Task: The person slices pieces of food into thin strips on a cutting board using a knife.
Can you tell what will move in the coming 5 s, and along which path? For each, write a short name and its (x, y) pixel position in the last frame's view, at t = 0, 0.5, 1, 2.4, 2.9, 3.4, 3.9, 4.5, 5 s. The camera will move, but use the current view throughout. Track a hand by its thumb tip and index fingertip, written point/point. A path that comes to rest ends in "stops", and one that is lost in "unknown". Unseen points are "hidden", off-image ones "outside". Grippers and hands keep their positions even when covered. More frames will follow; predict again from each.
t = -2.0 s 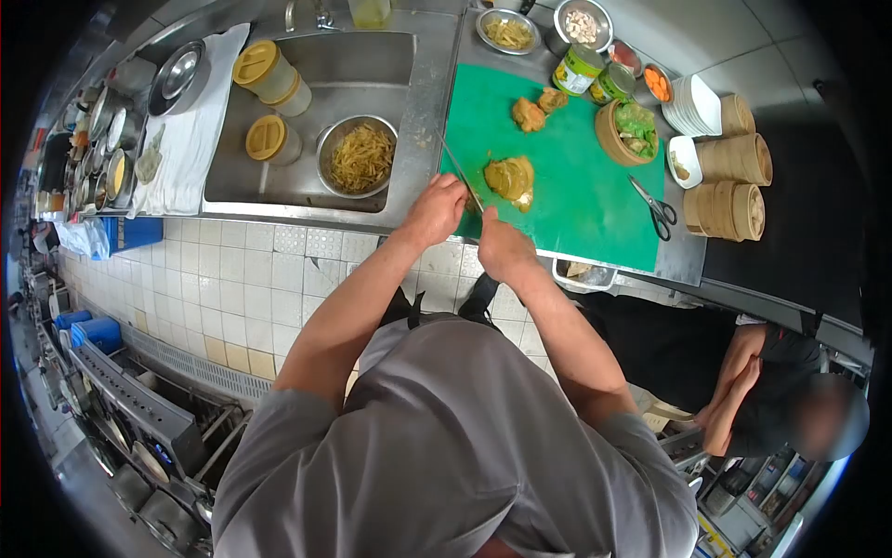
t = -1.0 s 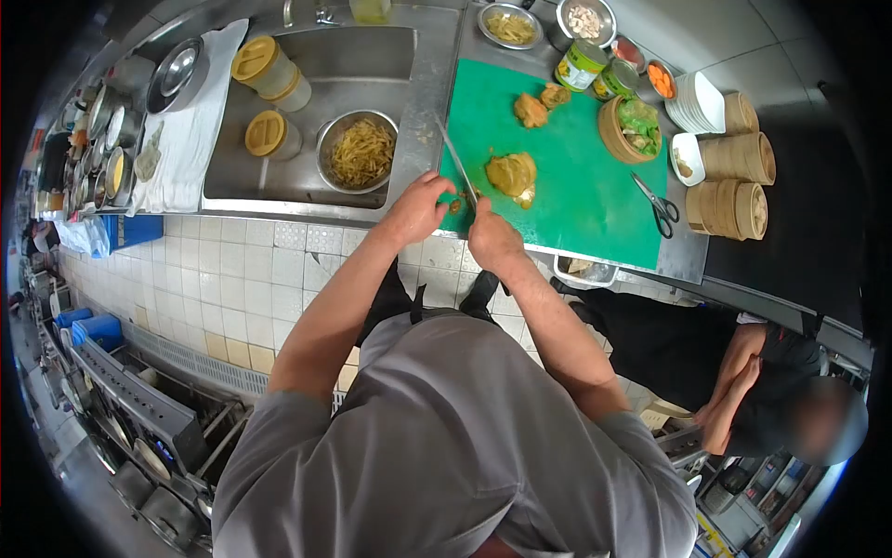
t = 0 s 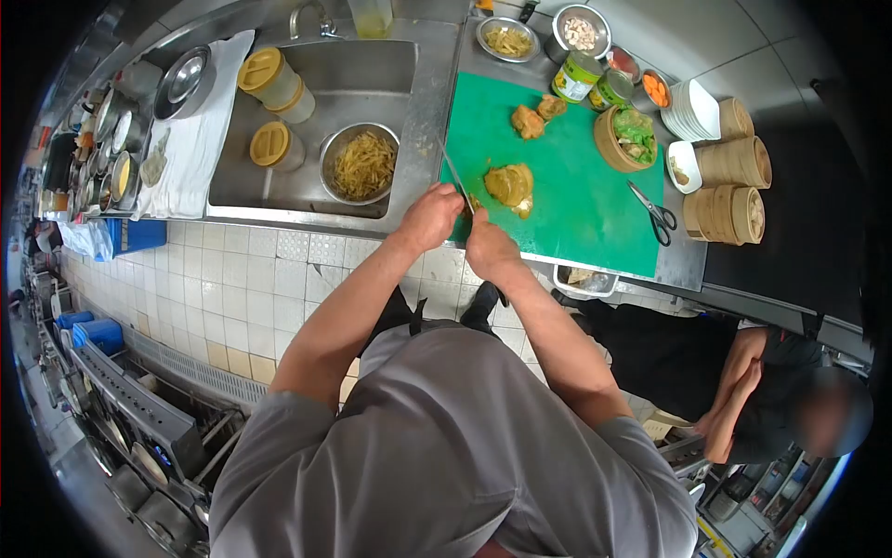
large kitchen knife: (461, 187) (463, 189) (531, 263) (464, 252) (560, 246) (569, 264) (573, 257) (591, 271) (549, 188)
larger brown vegetable chunk: (528, 121) (528, 121) (528, 121) (528, 121) (528, 121) (528, 121) (528, 121) (555, 132) (555, 129)
smaller brown vegetable chunk: (552, 106) (552, 106) (552, 106) (552, 106) (552, 106) (552, 106) (552, 106) (577, 123) (583, 133)
left hand: (457, 205)/(456, 208) (447, 209)/(448, 206) (488, 217)/(501, 216) (430, 183)/(438, 164) (489, 176)/(479, 141) (531, 221)/(540, 181) (537, 202)/(533, 173) (564, 131)/(559, 109) (509, 188)/(522, 170)
right hand: (477, 234)/(480, 220) (476, 236)/(485, 223) (552, 299)/(560, 280) (479, 269)/(472, 263) (573, 297)/(568, 292) (574, 306)/(571, 300) (578, 296)/(576, 291) (595, 314)/(597, 306) (568, 230)/(565, 221)

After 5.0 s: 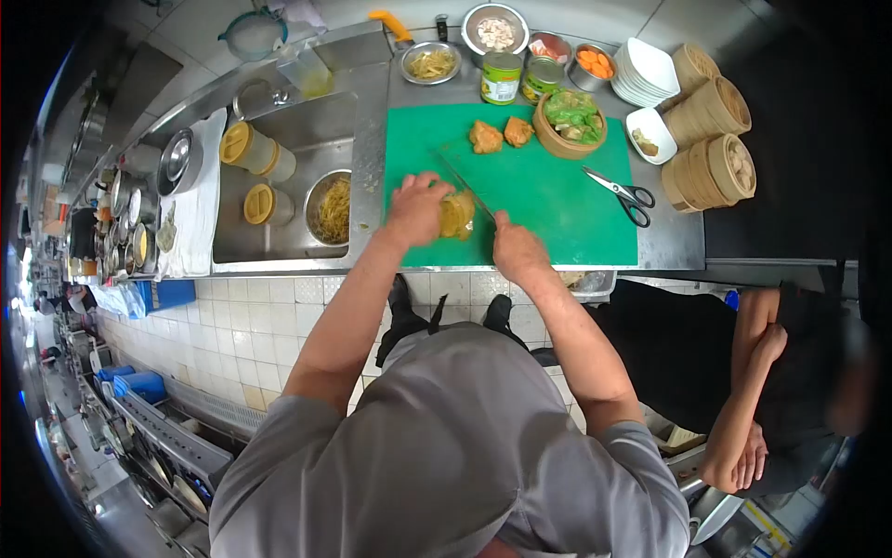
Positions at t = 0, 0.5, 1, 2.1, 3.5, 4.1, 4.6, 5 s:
large kitchen knife: (475, 197) (482, 210) (479, 200) (454, 186) (457, 205) (445, 192) (450, 206) (450, 204)
left hand: (433, 207)/(444, 186) (449, 229)/(452, 198) (451, 231)/(457, 201) (445, 212)/(459, 204) (439, 208)/(452, 194) (430, 211)/(447, 200) stops
right hand: (503, 235)/(501, 225) (506, 245)/(509, 237) (504, 235)/(511, 232) (482, 222)/(482, 213) (482, 246)/(484, 239) (471, 233)/(475, 225) (474, 250)/(477, 237) (471, 249)/(476, 238)

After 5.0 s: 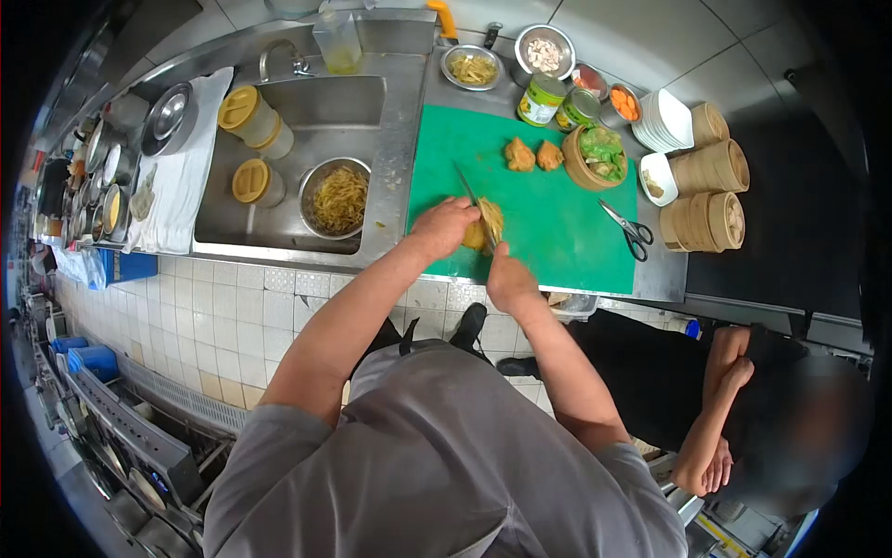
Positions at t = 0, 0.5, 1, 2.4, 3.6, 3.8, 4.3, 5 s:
large kitchen knife: (484, 218) (478, 211) (473, 207) (463, 205) (457, 204) (457, 210) (452, 204) (445, 199)
left hand: (456, 225)/(475, 215) (456, 221)/(471, 213) (458, 221)/(467, 212) (448, 220)/(456, 211) (441, 222)/(450, 215) (441, 218)/(447, 213) (442, 220)/(444, 219) (436, 216)/(440, 215)
right hand: (500, 266)/(503, 255) (492, 259)/(496, 246) (494, 252)/(496, 240) (480, 246)/(483, 235) (478, 250)/(481, 238) (472, 256)/(475, 245) (471, 249)/(474, 238) (466, 244)/(470, 230)

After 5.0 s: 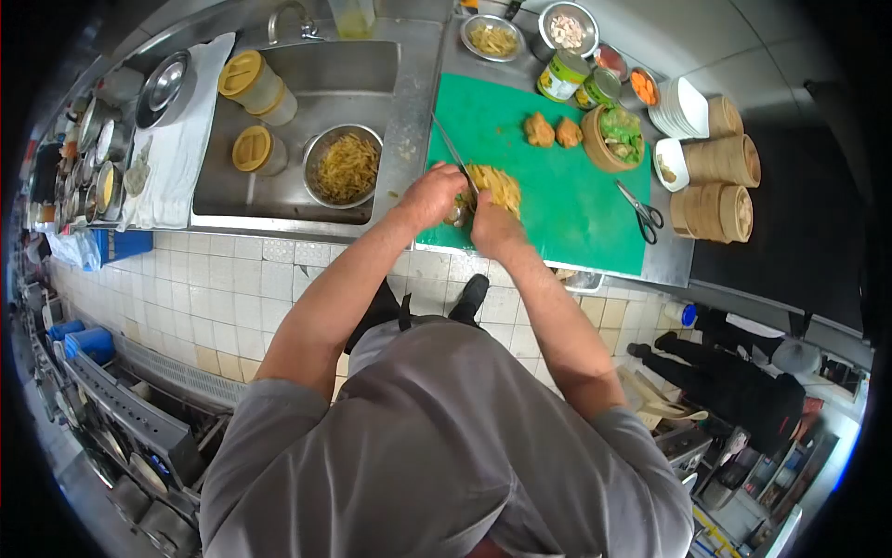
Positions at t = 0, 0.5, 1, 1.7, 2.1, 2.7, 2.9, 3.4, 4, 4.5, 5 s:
large kitchen knife: (464, 170) (466, 185) (468, 175) (472, 188) (469, 175) (466, 190) (464, 180) (460, 191) (454, 185) stops
left hand: (454, 187)/(458, 187) (454, 184)/(454, 185) (450, 215)/(450, 191) (442, 201)/(465, 192) (443, 202)/(461, 192) (448, 201)/(458, 192) (451, 201)/(457, 194) (444, 201)/(452, 198) (447, 197)/(448, 198) stops
right hand: (485, 217)/(488, 204) (485, 231)/(489, 215) (491, 224)/(492, 210) (494, 239)/(495, 224) (489, 216)/(490, 203) (480, 238)/(483, 224) (480, 230)/(484, 214) (476, 242)/(479, 227) (474, 230)/(478, 215) (468, 238)/(472, 221) (468, 228)/(473, 211)

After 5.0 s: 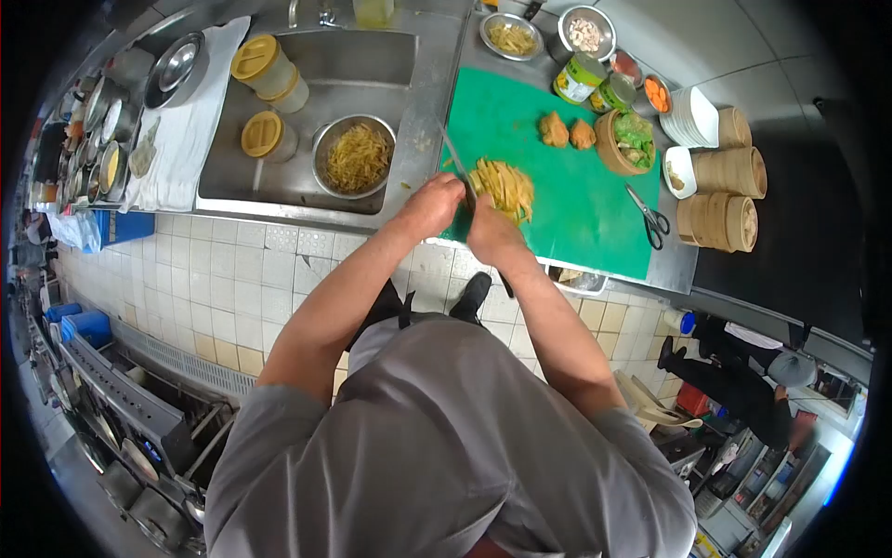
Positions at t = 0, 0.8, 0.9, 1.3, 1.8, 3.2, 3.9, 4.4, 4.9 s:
large kitchen knife: (464, 179) (509, 185) (523, 184) (504, 190) (587, 275) (486, 214) (477, 201) (519, 235) (460, 212)
sliced yellow pickled vegetable: (503, 188) (502, 191) (504, 192) (509, 191) (515, 197) (480, 165) (358, 154) stops
left hand: (457, 196)/(457, 197) (450, 177)/(455, 164) (451, 166)/(459, 152) (530, 235)/(552, 222) (498, 190)/(511, 170) (498, 166)/(495, 148) (319, 129)/(322, 130) (503, 179)/(508, 166) (351, 157)/(353, 141)
right hand: (481, 223)/(487, 206) (523, 225)/(530, 216) (535, 228)/(542, 221) (539, 244)/(555, 233) (601, 319)/(603, 305) (494, 245)/(496, 243) (506, 252)/(508, 250) (532, 269)/(534, 248) (503, 235)/(495, 213)

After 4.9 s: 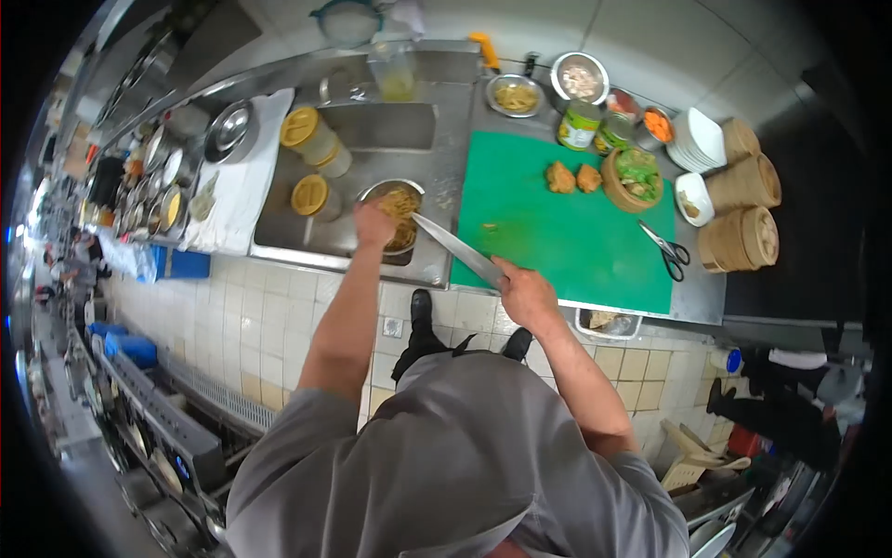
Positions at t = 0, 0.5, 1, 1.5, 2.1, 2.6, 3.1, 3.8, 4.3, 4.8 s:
large kitchen knife: (470, 257) (613, 311) (580, 279) (557, 275) (569, 282) (575, 293) (560, 277) (561, 261) (559, 269) (554, 274)
larger brown vegetable chunk: (560, 177) (563, 176) (525, 247) (530, 237) (533, 244) (533, 243) (530, 235) (535, 226) (535, 225) hidden
left hand: (384, 215)/(386, 201) (569, 189)/(578, 168) (528, 259)/(538, 233) (529, 222)/(534, 231) (547, 244)/(544, 239) (526, 238)/(539, 221) (538, 234)/(526, 220) (536, 226)/(539, 211) (536, 226)/(539, 213) unknown
right hand: (508, 274)/(501, 256) (606, 353)/(605, 355) (587, 317)/(590, 308) (569, 311)/(572, 300) (574, 315)/(578, 303) (579, 329)/(581, 318) (562, 316)/(566, 298) (572, 310)/(574, 300) (573, 321)/(577, 311) (566, 317)/(567, 307)

